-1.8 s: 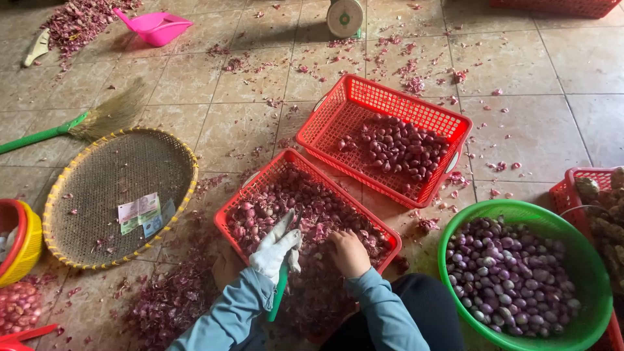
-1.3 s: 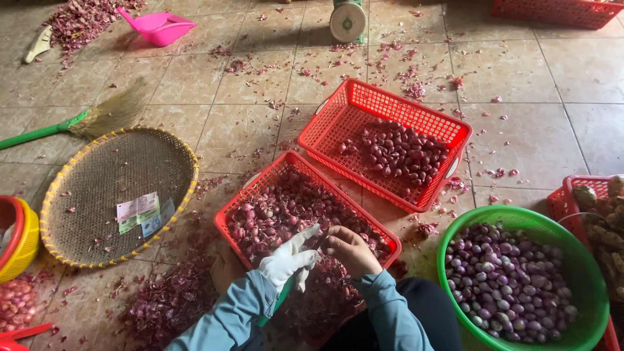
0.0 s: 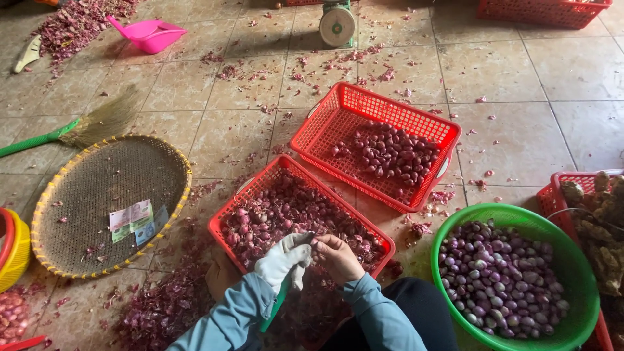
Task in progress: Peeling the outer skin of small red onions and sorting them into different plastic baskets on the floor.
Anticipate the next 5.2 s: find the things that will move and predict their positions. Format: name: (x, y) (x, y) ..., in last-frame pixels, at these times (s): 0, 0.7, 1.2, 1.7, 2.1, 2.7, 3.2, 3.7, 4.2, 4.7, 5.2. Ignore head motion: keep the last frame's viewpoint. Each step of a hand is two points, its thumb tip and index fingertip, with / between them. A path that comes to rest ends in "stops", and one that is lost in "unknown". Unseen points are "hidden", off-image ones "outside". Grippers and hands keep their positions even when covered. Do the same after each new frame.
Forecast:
left hand: (306, 249)/(310, 240) (293, 245)/(293, 220) (303, 253)/(304, 238) (310, 262)/(313, 230) (310, 259)/(316, 230) (302, 248)/(308, 228) (304, 249)/(311, 229) (309, 261)/(315, 231) (303, 250)/(308, 224) (309, 252)/(315, 233) (303, 245)/(308, 226)
right hand: (320, 245)/(316, 239) (319, 245)/(314, 233) (315, 251)/(312, 242) (324, 240)/(318, 233) (325, 239)/(324, 234) (325, 240)/(319, 229) (325, 238)/(318, 227) (326, 237)/(322, 230) (324, 239)/(319, 229) (322, 241)/(322, 229) (322, 241)/(318, 222)

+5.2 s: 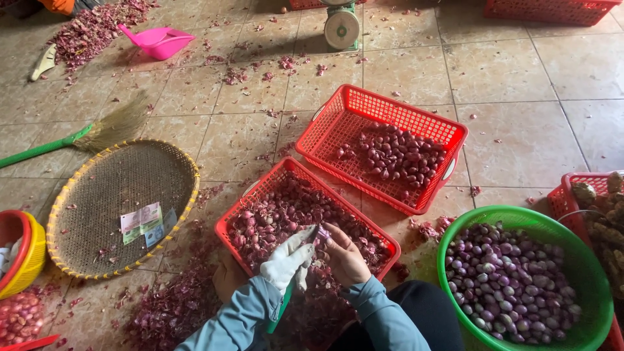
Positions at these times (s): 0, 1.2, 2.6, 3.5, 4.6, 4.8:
green-handled knife: (293, 277) (293, 274) (253, 275) (269, 289) (299, 286) (298, 284)
left hand: (311, 247)/(315, 228) (308, 251)/(311, 223) (247, 233)/(251, 221) (273, 251)/(277, 237) (324, 263)/(322, 232) (317, 254)/(322, 235)
right hand: (329, 243)/(326, 224) (339, 232)/(332, 218) (285, 190)/(282, 188) (465, 227)/(443, 213) (334, 240)/(331, 231) (334, 241)/(329, 235)

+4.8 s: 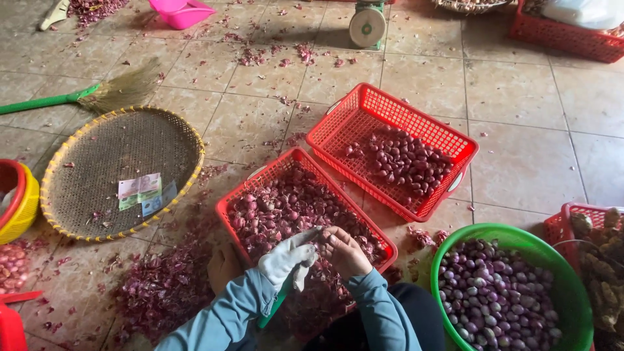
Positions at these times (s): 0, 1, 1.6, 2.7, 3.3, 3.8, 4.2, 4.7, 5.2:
left hand: (313, 249)/(320, 230) (313, 253)/(318, 229) (313, 247)/(315, 234) (303, 240)/(305, 217) (312, 254)/(316, 227) (300, 243)/(297, 213) (299, 239)/(304, 219) (301, 240)/(306, 221) (303, 238)/(309, 220)

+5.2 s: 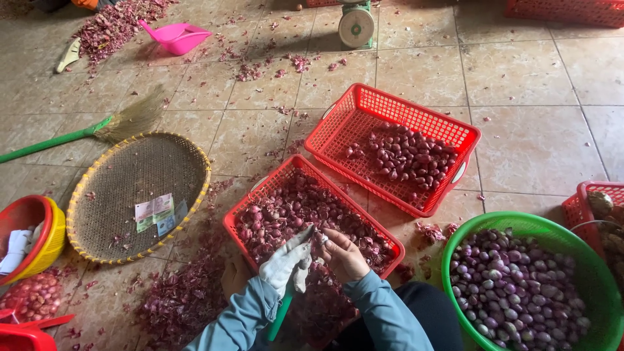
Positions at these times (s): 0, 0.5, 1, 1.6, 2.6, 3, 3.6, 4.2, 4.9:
left hand: (305, 246)/(311, 228) (309, 249)/(318, 235) (316, 265)/(318, 231) (302, 248)/(303, 223) (302, 246)/(298, 231) (305, 250)/(300, 231) (319, 266)/(321, 240) (311, 259)/(311, 233) (315, 260)/(315, 236)
right hand: (330, 245)/(325, 230) (329, 245)/(327, 230) (328, 246)/(326, 228) (332, 241)/(327, 226) (383, 224)/(380, 218) (345, 254)/(340, 244) (331, 243)/(331, 237) (347, 292)/(340, 280) (332, 294)/(324, 288)

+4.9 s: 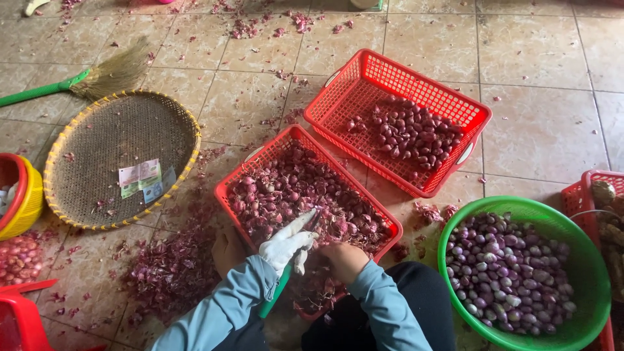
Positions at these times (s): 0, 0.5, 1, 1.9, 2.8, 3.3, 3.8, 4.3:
right hand: (329, 269)/(320, 263) (330, 221)/(328, 209) (325, 228)/(323, 220) (327, 221)/(328, 210) (334, 216)/(335, 209) (381, 203)/(379, 195) (343, 232)/(344, 218) (351, 218)/(345, 210)

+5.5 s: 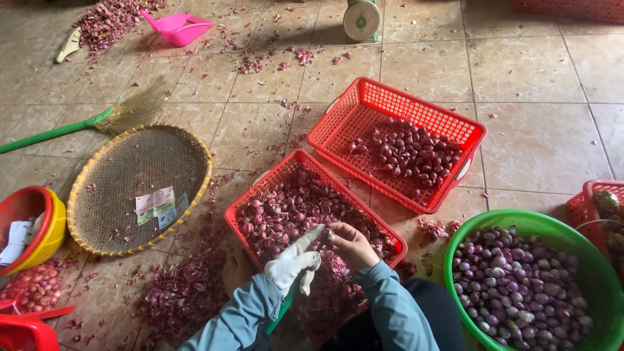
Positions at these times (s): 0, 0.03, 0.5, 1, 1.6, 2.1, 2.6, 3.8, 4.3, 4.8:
small red onion: (327, 232) (327, 232) (325, 231) (323, 229) (338, 218) hidden hidden hidden hidden hidden
left hand: (315, 259)/(322, 228) (315, 260)/(322, 227) (311, 252)/(320, 227) (309, 246)/(314, 226) (304, 242)/(305, 225) (310, 247)/(304, 225) (315, 250)/(308, 230) (307, 241)/(305, 220) (312, 244)/(317, 232) (296, 240)/(291, 219)
right hand: (333, 239)/(328, 226) (333, 239)/(329, 226) (334, 237)/(329, 223) (332, 236)/(329, 222) (339, 226)/(338, 220) (361, 238)/(359, 229) (354, 252)/(351, 238) (329, 236)/(325, 221) (324, 239)/(325, 228) (353, 224)/(349, 216)

